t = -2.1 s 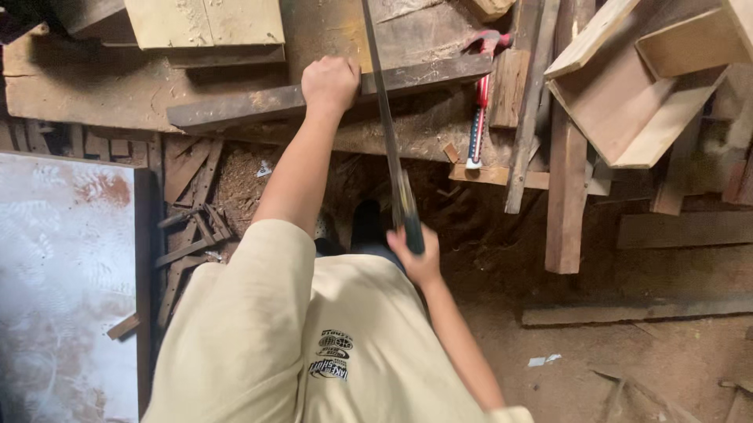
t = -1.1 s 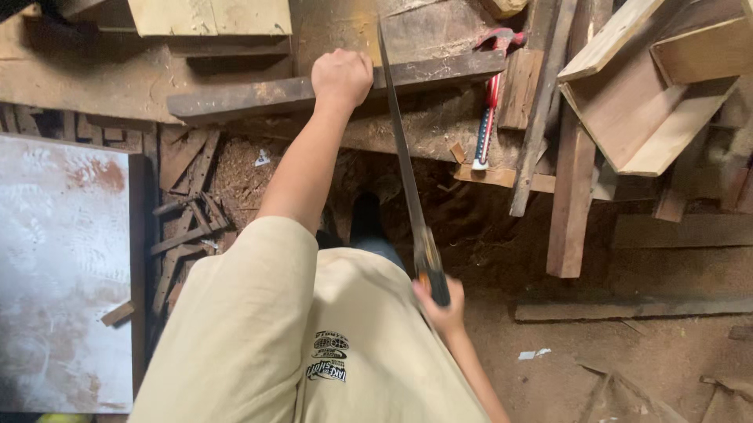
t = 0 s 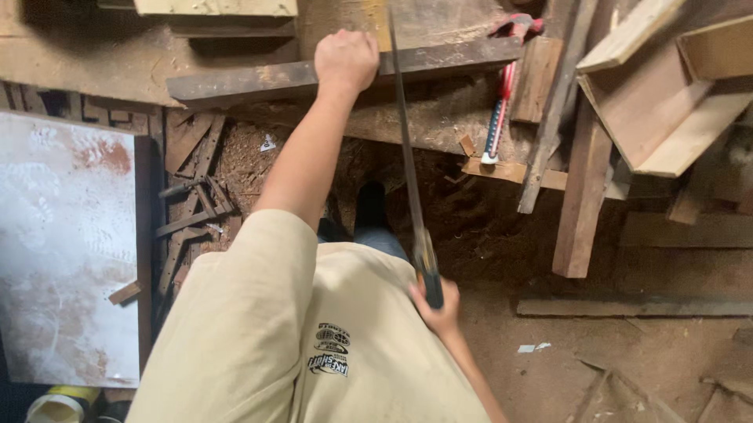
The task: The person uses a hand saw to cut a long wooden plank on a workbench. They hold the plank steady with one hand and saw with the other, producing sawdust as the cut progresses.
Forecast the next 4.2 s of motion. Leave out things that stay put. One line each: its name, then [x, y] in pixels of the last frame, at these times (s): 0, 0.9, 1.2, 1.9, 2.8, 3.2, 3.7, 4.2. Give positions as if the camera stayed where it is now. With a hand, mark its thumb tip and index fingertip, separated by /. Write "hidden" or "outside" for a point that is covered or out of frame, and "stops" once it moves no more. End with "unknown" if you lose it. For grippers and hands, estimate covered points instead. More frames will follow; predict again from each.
hand saw with dark handle: [409, 165] [409, 171] [402, 122] [411, 132] [415, 192] [411, 131] [420, 148] [433, 182]
right hand: [413, 286]/[422, 294] [414, 288]/[425, 300] [399, 221]/[410, 231] [410, 237]/[420, 246] [423, 315]/[430, 325] [402, 227]/[413, 237] [429, 254]/[431, 262] [476, 331]/[457, 311]

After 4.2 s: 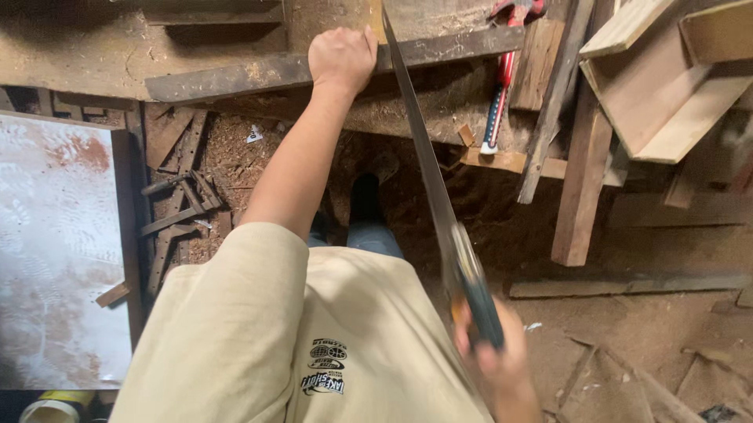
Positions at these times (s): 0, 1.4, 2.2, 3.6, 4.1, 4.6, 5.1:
hand saw with dark handle: [435, 188] [406, 109] [410, 140] [407, 156] [401, 107] [404, 128] [411, 183]
right hand: [482, 344]/[460, 319] [410, 223]/[415, 224] [406, 251]/[415, 255] [416, 289]/[421, 289] [397, 220]/[401, 218] [409, 238]/[409, 236] [418, 306]/[417, 306]

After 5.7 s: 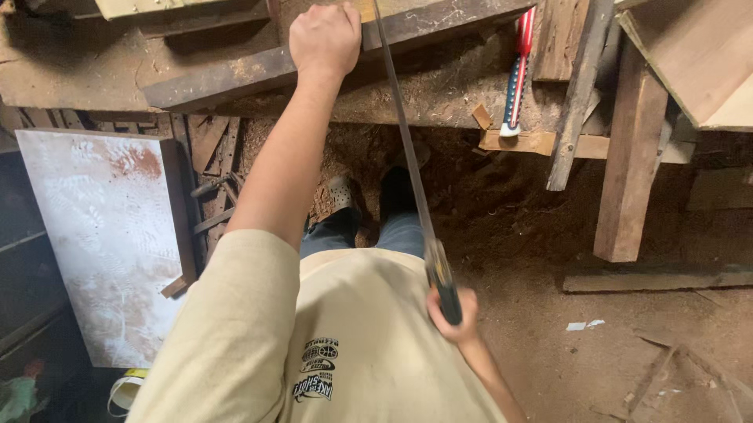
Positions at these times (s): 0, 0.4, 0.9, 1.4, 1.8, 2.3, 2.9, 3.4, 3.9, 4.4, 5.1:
hand saw with dark handle: [413, 170] [398, 80] [403, 128] [423, 190] [394, 92] [403, 125] [410, 151] [426, 188] [405, 148] [395, 92] [398, 89]
left hand: [348, 5]/[338, 37] [347, 3]/[337, 33] outside/[339, 25] [352, 1]/[343, 24] stops
right hand: [429, 298]/[428, 298] [403, 180]/[401, 179] [413, 243]/[413, 243] [431, 309]/[432, 304] [400, 197]/[401, 195] [409, 236]/[409, 233] [423, 278]/[423, 278] [428, 318]/[430, 312] [418, 276]/[418, 273] [402, 206]/[404, 204] [405, 204]/[407, 202]

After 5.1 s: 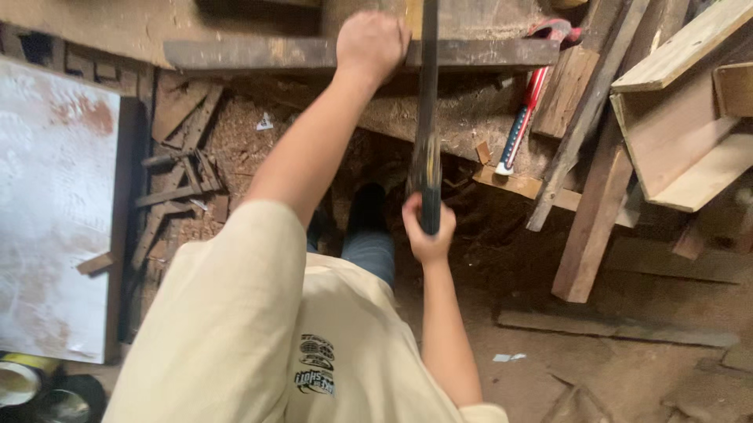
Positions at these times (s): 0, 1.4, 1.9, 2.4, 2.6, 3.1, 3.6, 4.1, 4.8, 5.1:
hand saw with dark handle: [428, 103] [434, 66] [446, 54] [458, 56] [457, 56] [563, 120] [452, 153] [484, 123] [491, 134] [481, 142]
long dark wooden plank: [366, 54] [371, 49] [368, 34] [373, 44] [375, 51] [377, 49] [381, 43] [377, 28] [360, 37] [367, 40]
left hand: [401, 13]/[392, 25] [404, 12]/[388, 33] outside/[378, 21] [416, 13]/[385, 40] [416, 22]/[389, 40] [424, 4]/[396, 29] outside/[392, 16] [399, 61]/outside [381, 64]/[383, 1] [387, 64]/outside
right hand: [410, 211]/[413, 210] [413, 173]/[414, 173] [430, 175]/[435, 157] [441, 178]/[437, 147] [441, 159]/[442, 142] [503, 232]/[504, 221] [427, 271]/[435, 275] [479, 253]/[479, 242] [498, 250]/[493, 235] [478, 248]/[476, 234]

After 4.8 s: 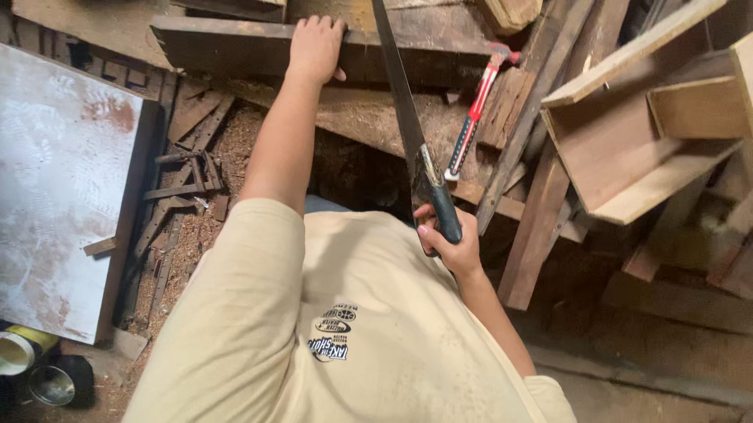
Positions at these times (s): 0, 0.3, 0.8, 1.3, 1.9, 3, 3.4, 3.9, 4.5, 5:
hand saw with dark handle: [407, 118] [393, 121] [381, 129] [386, 186] [394, 172] [376, 135] [379, 128] [380, 110] [378, 113] [387, 164]
long dark wooden plank: [320, 53] [327, 55] [340, 53] [336, 48] [336, 61] [335, 65] [327, 59] stops
left hand: [341, 77]/[337, 22] [347, 76]/[340, 21] [355, 73]/[350, 21] [355, 70]/[350, 17] [360, 46]/[331, 65] [361, 44]/[335, 66] [352, 37]/[334, 62] [356, 39]/[333, 58] [352, 37]/[329, 59] [350, 39]/[326, 62]
right hand: [421, 229]/[420, 216] [397, 223]/[399, 213] [371, 230]/[373, 222] [381, 313]/[380, 270] [409, 306]/[401, 263] [386, 244]/[373, 241] [387, 237]/[378, 236] [392, 199]/[382, 216] [395, 226]/[388, 244] [404, 267]/[394, 282]

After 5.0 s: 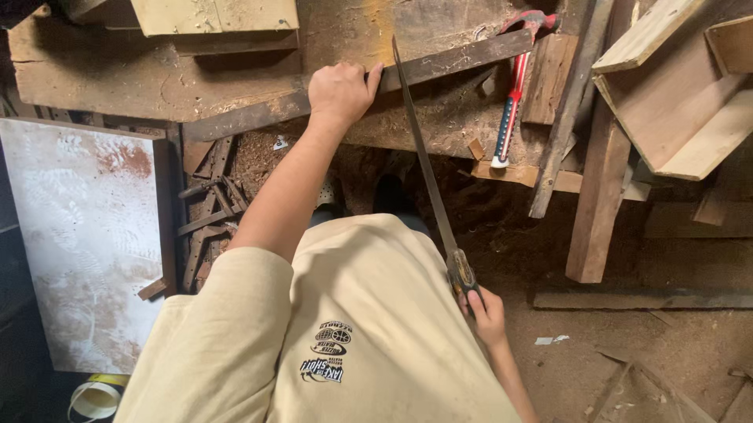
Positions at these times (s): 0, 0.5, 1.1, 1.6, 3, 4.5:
hand saw with dark handle: [431, 182] [420, 129] [412, 105] [412, 104] [408, 88] [410, 97]
right hand: [468, 285]/[460, 298] [452, 223]/[444, 240] [444, 204]/[438, 221] [439, 196]/[434, 218] [437, 186]/[432, 207] [439, 196]/[434, 214]

